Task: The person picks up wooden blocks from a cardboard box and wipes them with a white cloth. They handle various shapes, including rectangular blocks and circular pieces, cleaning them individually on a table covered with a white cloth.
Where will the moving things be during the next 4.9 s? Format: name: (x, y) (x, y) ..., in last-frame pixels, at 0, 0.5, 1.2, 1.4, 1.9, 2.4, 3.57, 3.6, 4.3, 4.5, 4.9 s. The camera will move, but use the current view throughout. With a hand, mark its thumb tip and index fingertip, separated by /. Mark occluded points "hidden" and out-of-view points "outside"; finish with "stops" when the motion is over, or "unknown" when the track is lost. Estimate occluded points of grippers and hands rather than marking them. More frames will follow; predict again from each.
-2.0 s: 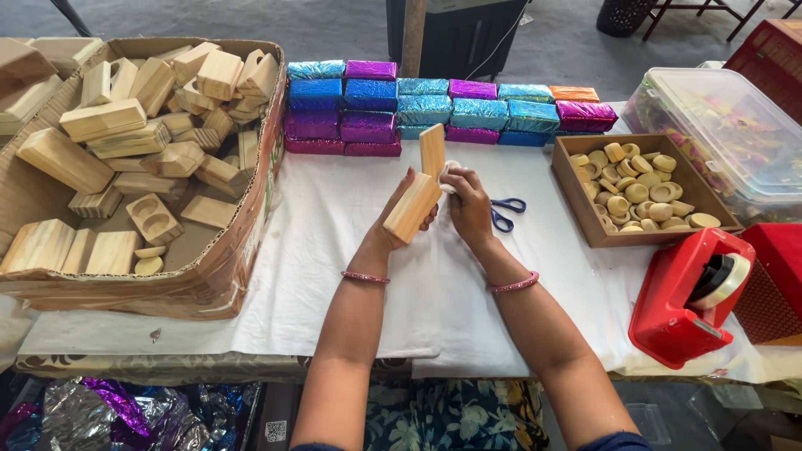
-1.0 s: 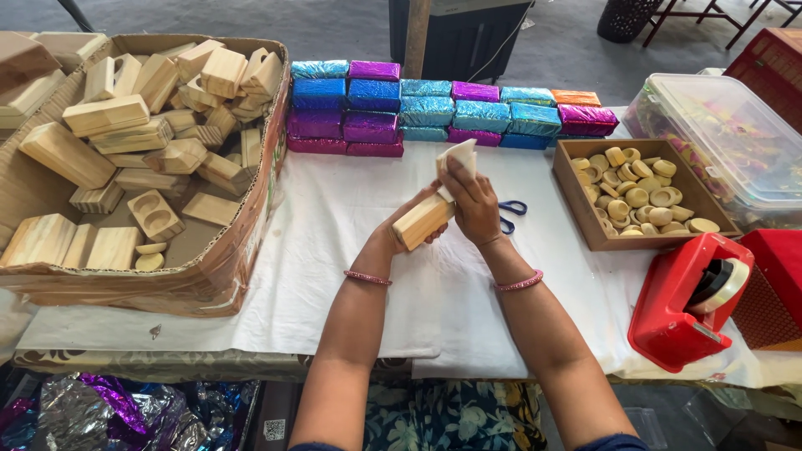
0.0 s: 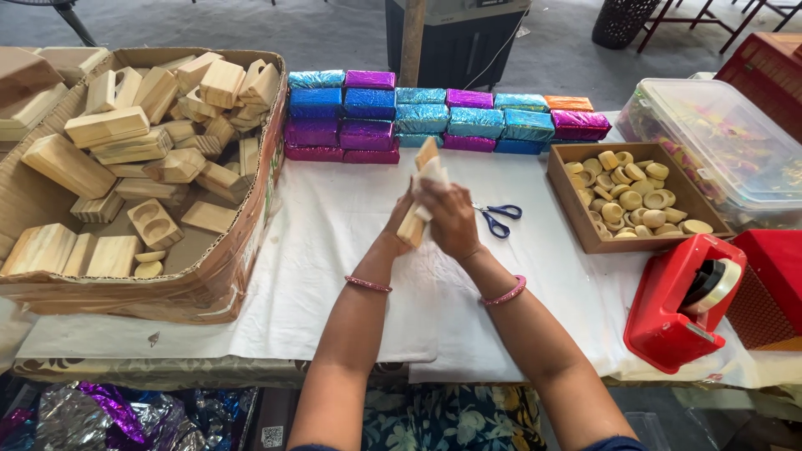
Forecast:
wooden box with swivel lid: (416, 210) (424, 206) (411, 190) (408, 190) (412, 190) (421, 191) (436, 202) (437, 203) (421, 197) stops
white wiping cloth: (430, 182) (444, 177) (432, 174) (437, 213) (427, 217) (433, 223) (470, 180) (470, 180) (436, 189) (443, 219) (430, 196)
left hand: (411, 180)/(433, 182) (427, 187)/(430, 171) (418, 182)/(419, 173) (424, 183)/(409, 171) (398, 177)/(405, 175) (417, 181)/(420, 168) (421, 176)/(444, 181) (425, 177)/(447, 182) (417, 176)/(427, 172) stops
right hand: (426, 211)/(412, 195) (450, 195)/(443, 176) (429, 191)/(436, 165) (430, 193)/(428, 183) (419, 205)/(421, 190) (429, 201)/(426, 184) (457, 194)/(454, 174) (459, 192)/(457, 171) (436, 205)/(426, 187) (436, 202)/(431, 193) (432, 210)/(423, 198)

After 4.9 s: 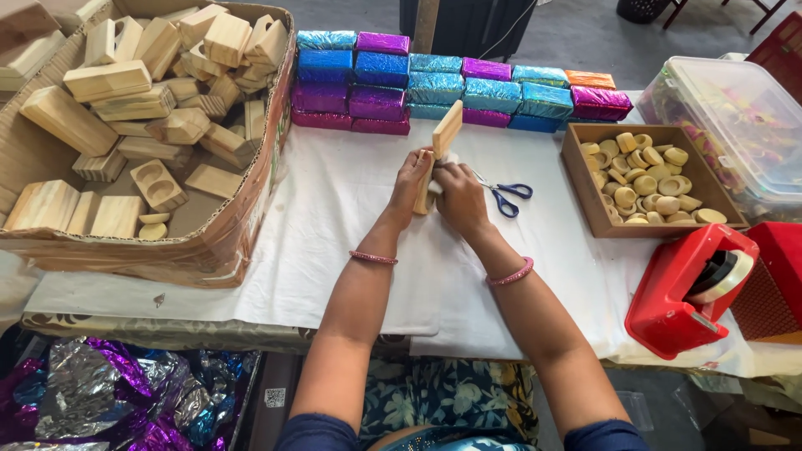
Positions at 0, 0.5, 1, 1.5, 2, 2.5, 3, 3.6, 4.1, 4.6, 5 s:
wooden box with swivel lid: (427, 175) (411, 165) (428, 169) (436, 164) (409, 173) stops
white wiping cloth: (441, 173) (430, 177) (484, 170) (502, 190) (502, 190) (502, 190) (502, 190) (488, 168) (463, 171) (466, 161) (471, 174)
small round wooden cup: hidden hidden hidden hidden hidden hidden (501, 149) (445, 173) (447, 171) (450, 165) (453, 165)
left hand: (425, 153)/(435, 150) (397, 147)/(408, 137) (423, 163)/(401, 153) (430, 167)/(397, 143) (436, 186)/(433, 163) (438, 182)/(422, 155) (472, 188)/(471, 161) (453, 182)/(450, 152) (449, 178)/(445, 150) (449, 163)/(452, 152) (454, 166)/(454, 152)
right hand: (441, 187)/(433, 174) (429, 201)/(415, 187) (459, 175)/(482, 152) (642, 171)/(668, 159) (648, 178)/(668, 170) (624, 174)/(643, 170) (502, 154)/(506, 149) (483, 183)/(487, 170) (457, 186)/(458, 170) (466, 174)/(464, 160) (482, 169)/(477, 160)

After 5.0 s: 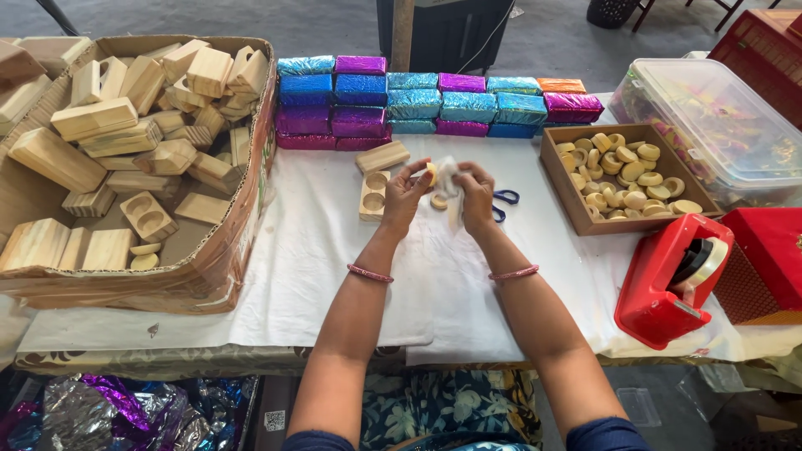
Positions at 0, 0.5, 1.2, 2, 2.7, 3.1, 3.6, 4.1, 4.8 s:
white wiping cloth: (449, 182) (447, 188) (445, 180) (451, 172) (434, 173) (445, 201) (439, 208) (443, 209) (440, 216)
small round wooden cup: (430, 174) (438, 180) (391, 167) (374, 182) stops
small round wooden cup: (439, 202) (439, 202) (439, 202) (439, 199) (426, 174) (430, 178) (431, 178) (437, 176) (427, 179)
left hand: (431, 175)/(431, 161) (433, 179)/(439, 171) (407, 169)/(392, 162) (442, 215)/(436, 197) (420, 174)/(425, 177) (422, 172)/(428, 175) (424, 170)/(438, 172) (438, 180)/(438, 164) (422, 171)/(430, 167)
right hand: (458, 176)/(453, 168) (448, 168)/(442, 172) (447, 176)/(451, 170) (461, 164)/(462, 161) (438, 184)/(438, 172) (440, 180)/(443, 177) (437, 179)/(443, 174) (445, 178)/(447, 165) (436, 187)/(432, 175)

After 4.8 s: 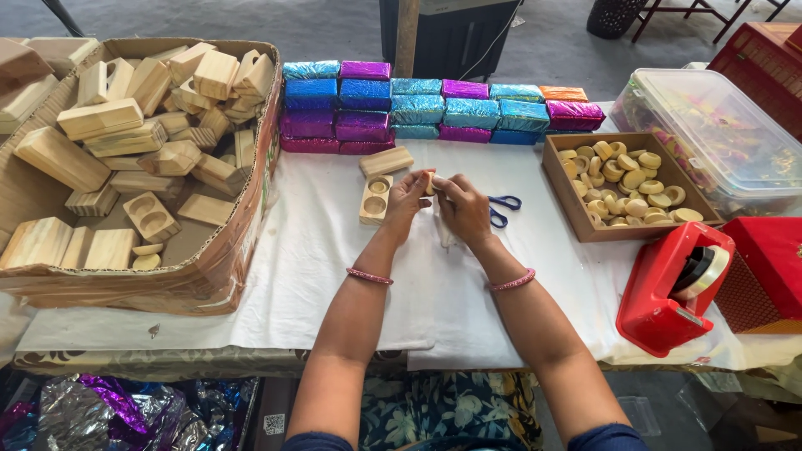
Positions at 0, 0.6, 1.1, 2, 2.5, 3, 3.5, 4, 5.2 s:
small round wooden cup: (430, 183) (430, 189) (424, 187) (430, 179) (432, 187) (425, 182) (427, 177) (425, 183) (368, 203)
left hand: (425, 175)/(433, 172) (428, 176)/(434, 180) (423, 177)/(426, 173) (430, 184)/(431, 170) (431, 183)/(436, 174) (425, 177)/(430, 169) (422, 175)/(424, 159) (420, 177)/(428, 169) (376, 180)/(361, 178)

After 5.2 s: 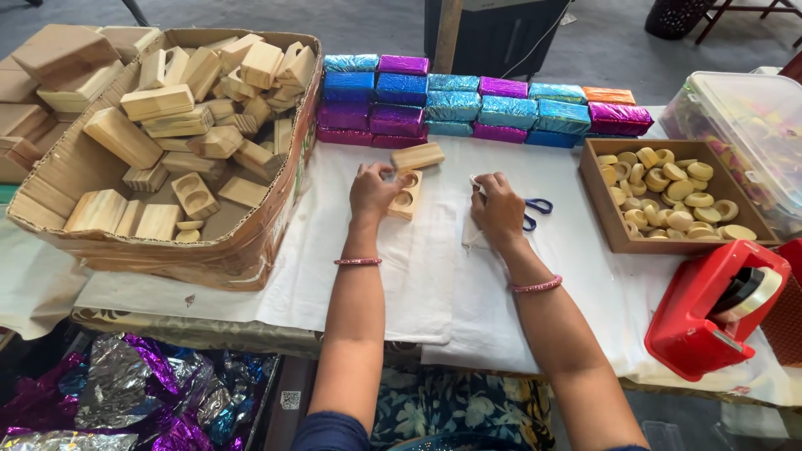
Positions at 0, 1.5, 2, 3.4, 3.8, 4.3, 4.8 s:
wooden box with swivel lid: (407, 185) (449, 147) (438, 159) (454, 189) (443, 163) (446, 174) (459, 181)
white wiping cloth: (474, 219) (447, 164) (439, 184) (472, 172) (449, 180) (457, 196) (470, 184)
small round wooden cup: (409, 179) hidden (438, 164) hidden (443, 164) (447, 167) hidden
left hand: (411, 176)/(397, 173) (425, 169)/(451, 164) (417, 165)/(444, 164) (430, 165)/(470, 165) (401, 161)/(443, 158) (436, 162)/(446, 158) (454, 164)/(469, 166)
right hand: (476, 189)/(477, 180) (429, 207)/(431, 175) (442, 211)/(425, 197) (459, 197)/(453, 172) (448, 207)/(439, 183) (458, 193)/(462, 170) (475, 186)/(474, 160)

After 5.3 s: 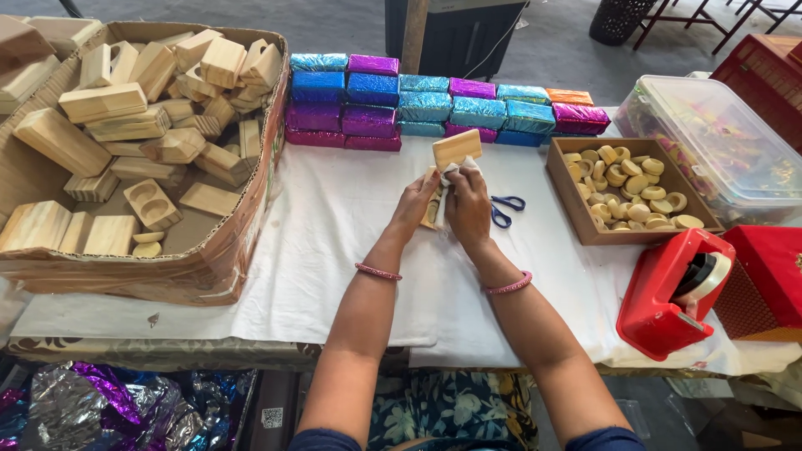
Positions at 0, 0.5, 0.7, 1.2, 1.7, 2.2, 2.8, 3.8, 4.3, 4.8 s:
wooden box with swivel lid: (437, 190) (436, 192) (435, 191) (416, 179) (418, 178) (406, 172) (442, 192) (417, 176) (428, 198) (410, 178)
white wiping cloth: (457, 172) (459, 169) (454, 175) (424, 220) (430, 210) (418, 217) (486, 170) (464, 180) (453, 163) (422, 181)
small round wooden cup: hidden hidden hidden (417, 172) (421, 170) (407, 167) (444, 188) hidden hidden hidden
left hand: (436, 172)/(448, 174) (436, 174)/(446, 175) (436, 174)/(446, 176) (403, 163)/(418, 162) (403, 164)/(423, 161) (390, 164)/(403, 154) (425, 171)/(447, 177) (405, 165)/(408, 159) (424, 168)/(437, 168) (390, 162)/(413, 164)
right hand: (451, 188)/(450, 174) (449, 192)/(445, 176) (451, 189)/(448, 173) (429, 205)/(427, 192) (432, 200)/(426, 185) (418, 220)/(409, 208) (478, 181)/(474, 171) (470, 187)/(461, 177) (442, 198)/(436, 179) (415, 216)/(407, 196)

